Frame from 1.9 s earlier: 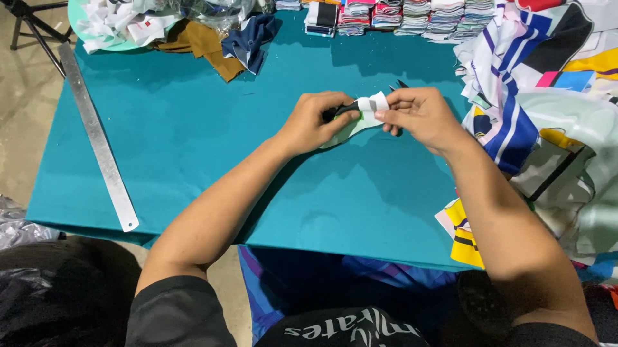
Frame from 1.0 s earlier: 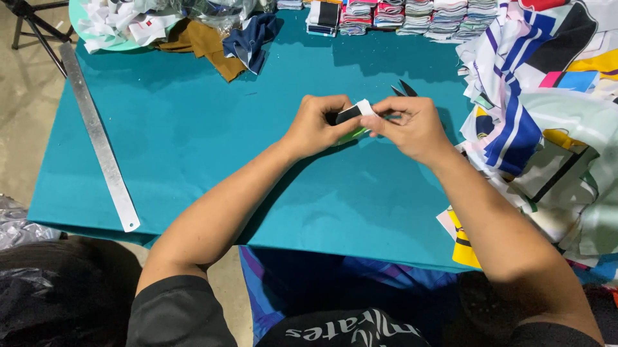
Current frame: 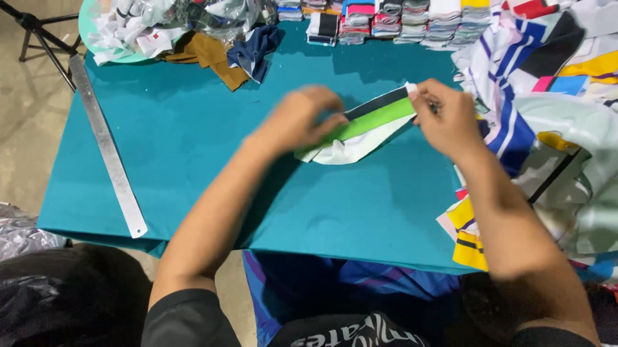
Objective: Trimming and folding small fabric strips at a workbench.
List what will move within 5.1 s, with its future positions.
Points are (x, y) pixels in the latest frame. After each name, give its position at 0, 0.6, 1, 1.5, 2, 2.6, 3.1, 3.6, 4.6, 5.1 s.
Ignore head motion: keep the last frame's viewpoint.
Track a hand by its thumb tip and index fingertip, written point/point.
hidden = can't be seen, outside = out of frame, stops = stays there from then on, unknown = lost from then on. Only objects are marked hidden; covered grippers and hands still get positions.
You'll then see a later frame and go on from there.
green, black and white fabric strip: (365, 125) (361, 148) (365, 116) (376, 111) (368, 103) (367, 102) (361, 101) (375, 120) (363, 129) (316, 145)
left hand: (339, 116)/(338, 110) (276, 68)/(284, 65) (333, 121)/(328, 115) (330, 130)/(339, 116) (309, 116)/(310, 109) (312, 118)/(313, 106) (302, 114)/(299, 111) (317, 147)/(316, 143) (319, 139)/(317, 143) (320, 119)/(315, 141)
right hand: (411, 99)/(411, 109) (422, 126)/(425, 130) (410, 93)/(404, 100) (455, 74)/(441, 77) (433, 87)/(429, 84) (437, 85)/(433, 80) (443, 80)/(439, 77) (441, 85)/(439, 88) (410, 91)/(406, 90) (324, 133)/(320, 136)

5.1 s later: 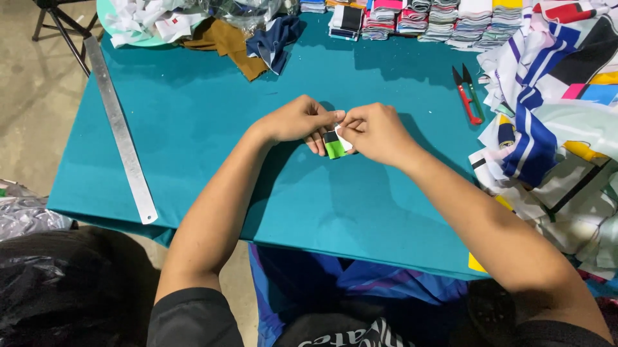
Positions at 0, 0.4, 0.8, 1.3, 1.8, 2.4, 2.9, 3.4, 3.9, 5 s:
green, black and white fabric strip: (336, 143) (348, 143) (390, 135) (388, 124) (390, 111) (394, 111) (391, 125) (384, 108) (383, 109) (380, 106)
left hand: (344, 116)/(336, 138) (346, 126)/(338, 139) (368, 137)/(371, 135) (358, 118)/(365, 119) (356, 107)/(365, 94) (358, 107)/(364, 106) (383, 113)/(401, 115) (354, 90)/(374, 82) (357, 92)/(373, 89) (342, 93)/(353, 87)
right hand: (346, 130)/(341, 133) (369, 124)/(352, 121) (391, 137)/(377, 119) (412, 117)/(404, 116) (422, 117)/(417, 109) (421, 115)/(412, 102) (379, 135)/(377, 99) (402, 119)/(400, 114) (397, 121)/(394, 104) (407, 111)/(402, 101)

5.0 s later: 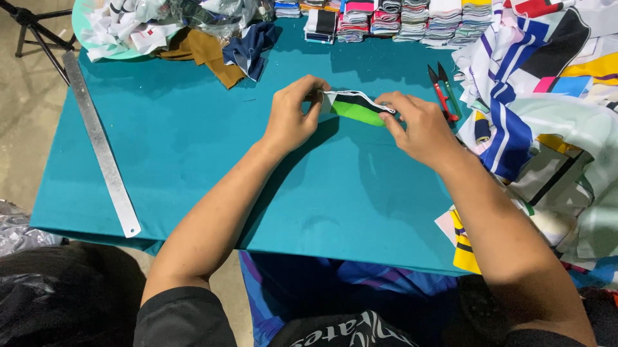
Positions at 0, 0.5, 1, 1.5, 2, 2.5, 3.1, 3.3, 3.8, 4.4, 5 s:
green, black and white fabric strip: (355, 108) (356, 111) (355, 109) (355, 108) (352, 109) (345, 116) (358, 104) (356, 106) (362, 108) (365, 110) (367, 112)
left hand: (317, 97)/(327, 91) (317, 96)/(325, 89) (316, 94)/(324, 89) (316, 94)/(324, 90) (315, 93)/(323, 87) (315, 89)/(322, 85) (315, 88)/(323, 83) (315, 87)/(321, 83) (322, 94)/(329, 92) (326, 101)/(335, 99) (333, 107)/(337, 106)
right hand: (383, 112)/(377, 102) (384, 117)/(379, 108) (382, 116)/(377, 101) (383, 115)/(373, 106) (380, 121)/(383, 119) (366, 136)/(370, 139) (390, 112)/(387, 111) (389, 115)/(387, 113) (398, 108)/(391, 104) (402, 109)/(397, 104) (400, 111)/(395, 100)

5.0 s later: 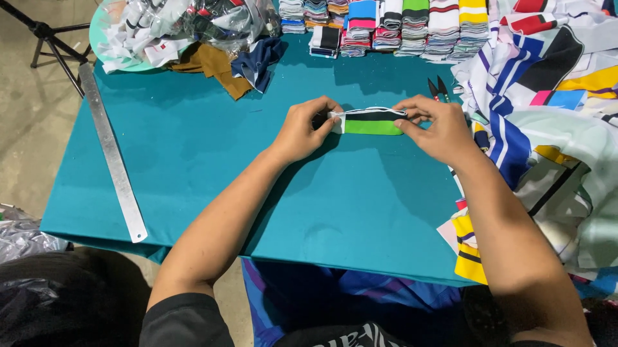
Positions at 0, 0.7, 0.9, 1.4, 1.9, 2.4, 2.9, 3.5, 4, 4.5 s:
green, black and white fabric strip: (369, 121) (370, 118) (386, 122) (377, 135) (362, 135) (375, 129) (375, 129) (377, 131) (385, 141) (389, 36)
left hand: (336, 116)/(340, 115) (338, 111)/(340, 107) (357, 129)/(362, 113) (363, 130)/(369, 135) (363, 133)/(366, 132) (370, 142)/(371, 135) (370, 142)/(372, 136) (361, 139)/(377, 127) (95, 5)/outside (394, 159)/(377, 157)
right hand: (401, 121)/(396, 110) (403, 109)/(400, 107) (417, 104)/(414, 101) (395, 121)/(395, 115) (383, 131)/(374, 112) (429, 108)/(440, 80) (431, 122)/(421, 115) (397, 134)/(374, 101) (388, 137)/(383, 129) (400, 39)/(399, 26)

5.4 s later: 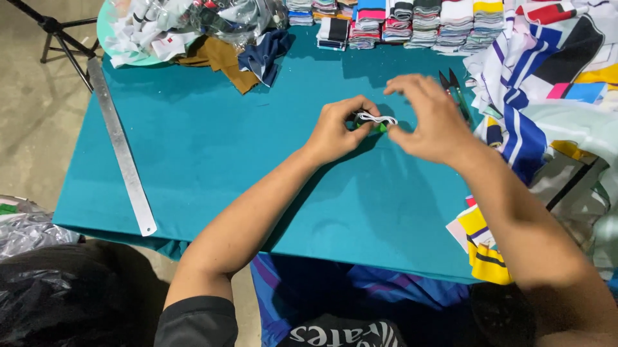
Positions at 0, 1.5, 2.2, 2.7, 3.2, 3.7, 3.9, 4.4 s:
green, black and white fabric strip: (374, 122) (387, 121) (385, 126) (389, 129) (382, 124) stops
left hand: (373, 120)/(377, 116) (378, 127)/(371, 122) (376, 125)/(377, 124) (381, 135)/(384, 131) (376, 123)/(378, 120) (377, 124)/(381, 117) (373, 122)/(378, 117) (370, 119)/(377, 113)
right hand: (398, 124)/(386, 96) (406, 112)/(393, 115) (401, 122)/(394, 119) (400, 120)/(393, 117) (387, 120)/(382, 119) (384, 126)/(379, 116) (388, 125)/(380, 114) (393, 120)/(381, 119)

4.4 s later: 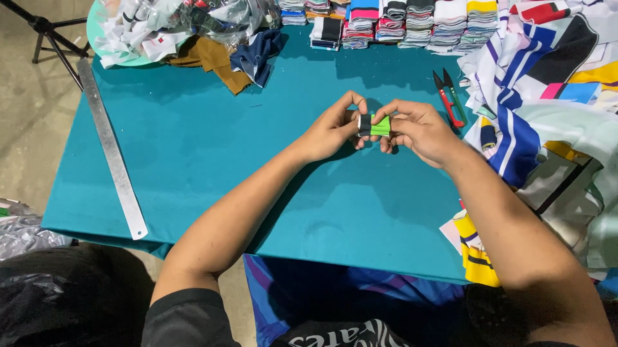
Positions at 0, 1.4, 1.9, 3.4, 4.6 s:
green, black and white fabric strip: (374, 125) (377, 118) (373, 110) (324, 80) (327, 32)
left hand: (362, 121)/(369, 114) (367, 127)/(370, 121) (361, 110)/(368, 116) (325, 82)/(325, 77) (319, 23)/(315, 34)
right hand: (385, 122)/(374, 121) (381, 127)/(377, 124) (379, 116)/(373, 118) (335, 78)/(332, 81) (334, 85)/(332, 84)

